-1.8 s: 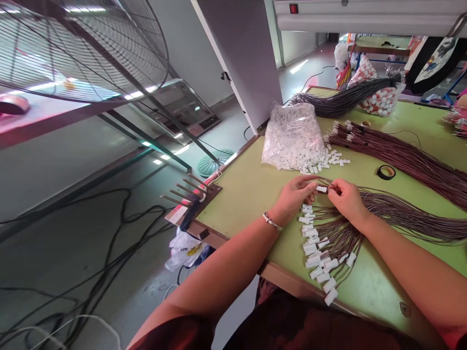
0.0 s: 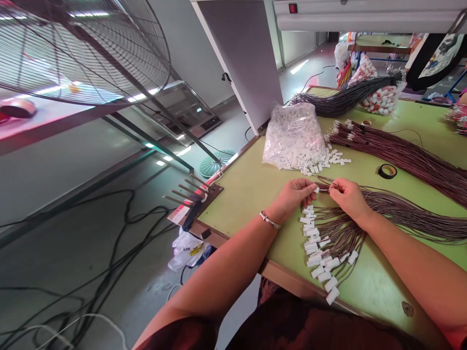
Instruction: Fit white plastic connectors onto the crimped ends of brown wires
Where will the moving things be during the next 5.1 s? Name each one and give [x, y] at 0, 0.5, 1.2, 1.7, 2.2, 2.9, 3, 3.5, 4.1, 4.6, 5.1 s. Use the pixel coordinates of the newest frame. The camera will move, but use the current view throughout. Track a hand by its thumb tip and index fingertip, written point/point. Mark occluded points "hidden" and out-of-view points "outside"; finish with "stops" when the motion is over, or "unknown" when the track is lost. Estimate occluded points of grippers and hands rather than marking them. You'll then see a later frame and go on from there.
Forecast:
white plastic connector: [317, 190] [320, 192] [318, 199] [314, 204] stops
white plastic connector: hidden hidden hidden hidden [302, 171] [315, 185] [316, 185] [316, 189] [318, 191] stops
left hand: [321, 185]/[316, 193] [325, 187]/[319, 195] [320, 199]/[316, 205] [309, 175]/[314, 175] [301, 175]/[308, 170] [316, 185]/[316, 179] [316, 185]/[316, 180] [317, 181]/[316, 186] [321, 188]/[318, 188] [326, 193]/[322, 192] [323, 191]/[320, 190]
right hand: [332, 191]/[333, 195] [326, 193]/[328, 197] [325, 192]/[327, 196] [329, 183]/[326, 187] [327, 186]/[325, 188] [332, 190]/[331, 194] [332, 190]/[331, 194] [331, 191]/[328, 195] [329, 193]/[327, 197] stops

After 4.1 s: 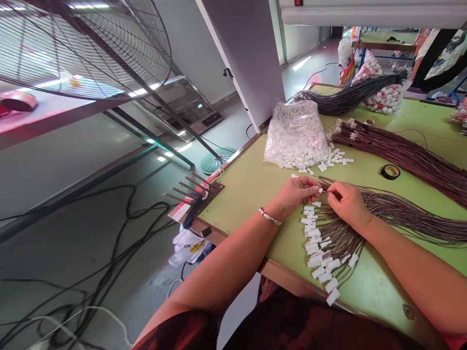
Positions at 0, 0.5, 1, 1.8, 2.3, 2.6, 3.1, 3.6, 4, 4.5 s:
white plastic connector: [320, 191] [324, 192] [323, 191] [322, 221] [315, 207] stops
white plastic connector: hidden hidden hidden hidden hidden hidden hidden [298, 175] [308, 179] [310, 182]
left hand: [323, 188]/[321, 188] [328, 193]/[324, 192] [326, 191]/[322, 190] [318, 222]/[319, 221] [315, 190]/[314, 190] [307, 171]/[308, 168] [314, 188]/[313, 193] [296, 176]/[302, 176] [307, 179]/[314, 179] [315, 174]/[311, 182]
right hand: [332, 193]/[329, 197] [330, 194]/[328, 198] [332, 194]/[330, 199] [327, 189]/[326, 189] [322, 194]/[324, 185] [323, 187]/[324, 188] [322, 193]/[322, 194] [325, 184]/[327, 189] [327, 185]/[332, 191] [329, 188]/[332, 193]

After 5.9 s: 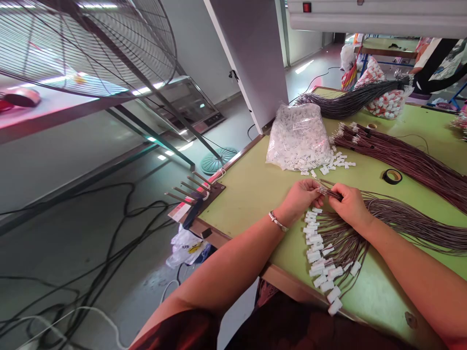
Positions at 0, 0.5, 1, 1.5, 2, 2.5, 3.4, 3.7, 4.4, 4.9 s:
white plastic connector: [320, 192] [320, 193] [321, 192] [319, 188] [320, 189] [326, 194] [327, 193] [328, 194] [318, 207] [314, 203]
left hand: [328, 188]/[321, 192] [327, 185]/[324, 193] [328, 192]/[324, 194] [322, 182]/[316, 189] [324, 184]/[319, 188] [331, 193]/[322, 193] [328, 195]/[326, 194] [329, 193]/[324, 193] [320, 210]/[318, 209] [305, 176]/[307, 173]

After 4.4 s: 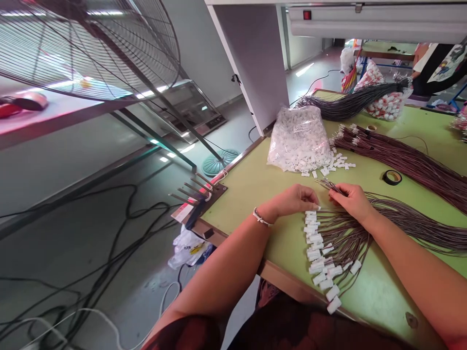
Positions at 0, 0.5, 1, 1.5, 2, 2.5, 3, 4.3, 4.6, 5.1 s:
white plastic connector: hidden hidden [303, 182] [316, 189] [316, 188] [321, 191] [323, 189] [317, 204] stops
left hand: [320, 211]/[318, 210] [306, 177]/[308, 174] [301, 183]/[306, 185] [319, 184]/[315, 187] [318, 183]/[315, 185] [324, 185]/[320, 191] [326, 189]/[321, 190] [317, 182]/[311, 187] [312, 174]/[313, 175] [322, 181]/[323, 181]
right hand: [331, 194]/[332, 199] [330, 191]/[331, 193] [332, 192]/[338, 197] [334, 191]/[342, 197] [335, 193]/[341, 198] [332, 191]/[337, 197] [332, 189]/[334, 194] [337, 183]/[339, 185] [336, 186]/[338, 189] [335, 187]/[337, 192]

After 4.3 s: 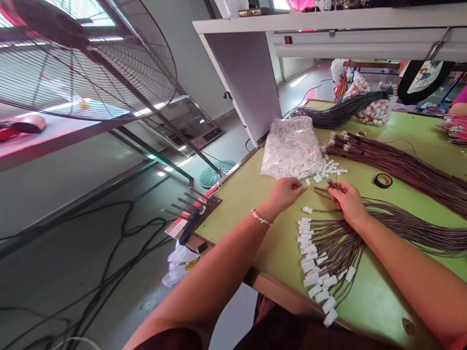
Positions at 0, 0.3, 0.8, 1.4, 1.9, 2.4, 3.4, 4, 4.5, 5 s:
white plastic connector: hidden hidden [312, 190] [315, 195] [320, 198] [322, 200] [314, 197] [320, 198] [323, 199] [315, 198]
left hand: [310, 190]/[305, 195] [306, 182]/[307, 182] [314, 188]/[315, 188] [318, 191]/[314, 195] [324, 198]/[321, 197] [327, 200]/[322, 199] [319, 195]/[314, 194] [324, 200]/[317, 198] [324, 202]/[322, 202] [323, 197]/[318, 197]
right hand: [329, 189]/[332, 191] [328, 192]/[331, 195] [327, 193]/[329, 199] [326, 197]/[329, 201] [325, 198]/[327, 201] [326, 200]/[329, 203] [328, 198]/[334, 204] [327, 200]/[332, 205] [326, 197]/[331, 203] [328, 201]/[326, 204]

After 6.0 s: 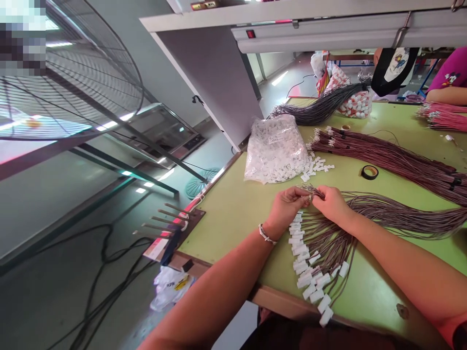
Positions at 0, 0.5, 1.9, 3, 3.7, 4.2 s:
white plastic connector: [309, 198] [308, 198] [308, 196] [306, 200] [297, 209] [297, 209]
left hand: [311, 197]/[307, 197] [311, 200]/[307, 200] [312, 194]/[305, 198] [308, 201]/[305, 203] [302, 180]/[303, 182] [301, 194]/[300, 196]
right hand: [314, 197]/[319, 202] [314, 197]/[317, 201] [314, 198]/[318, 201] [314, 191]/[319, 197] [317, 186]/[321, 190] [307, 193]/[309, 195]

